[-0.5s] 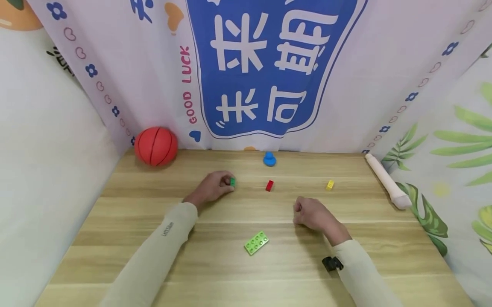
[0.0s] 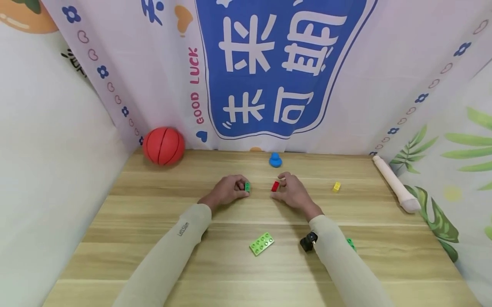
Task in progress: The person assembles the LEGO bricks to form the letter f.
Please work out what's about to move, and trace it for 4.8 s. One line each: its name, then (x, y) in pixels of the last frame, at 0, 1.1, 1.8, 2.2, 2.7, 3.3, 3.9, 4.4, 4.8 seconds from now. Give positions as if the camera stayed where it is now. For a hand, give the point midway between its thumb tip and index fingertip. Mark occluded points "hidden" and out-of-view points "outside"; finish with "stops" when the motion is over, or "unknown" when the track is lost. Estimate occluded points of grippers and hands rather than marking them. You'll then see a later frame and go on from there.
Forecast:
small red brick: (275, 186) (249, 182) (248, 183) (247, 183) (248, 184) stops
right hand: (268, 186) (241, 185) (240, 185) (240, 186) (240, 186) (241, 187) (252, 237) (253, 247) (253, 243)

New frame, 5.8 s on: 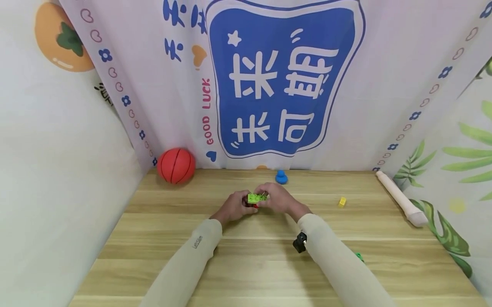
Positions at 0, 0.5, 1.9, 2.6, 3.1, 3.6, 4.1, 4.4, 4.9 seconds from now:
small yellow brick: (343, 201) (343, 201) (343, 201) (343, 201) (343, 201) (343, 201) (344, 201) (344, 202) (301, 186)
right hand: (249, 200) (250, 200) (250, 203) (254, 203) (321, 183) (333, 198) (335, 202) (334, 203) (291, 188)

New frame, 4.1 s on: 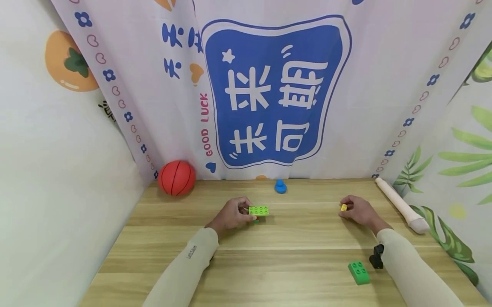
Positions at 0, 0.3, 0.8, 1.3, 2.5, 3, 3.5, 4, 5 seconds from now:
small yellow brick: (344, 207) (343, 208) (298, 194) (255, 202) (256, 207) stops
large green curved brick: (359, 272) (359, 272) (359, 272) (359, 272) (359, 272) (359, 272) (359, 272) (359, 272) (344, 264)
right hand: (334, 209) (333, 210) (289, 195) (247, 204) (248, 211) (247, 211) (248, 211) (296, 219) (337, 262)

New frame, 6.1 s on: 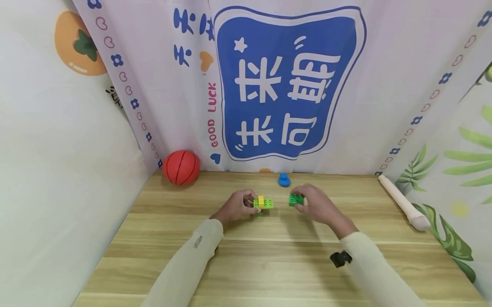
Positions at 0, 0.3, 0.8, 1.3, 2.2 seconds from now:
large green curved brick: (297, 200) (270, 194) (266, 197) stops
right hand: (285, 201) (261, 195) (256, 197) (256, 198) (265, 202)

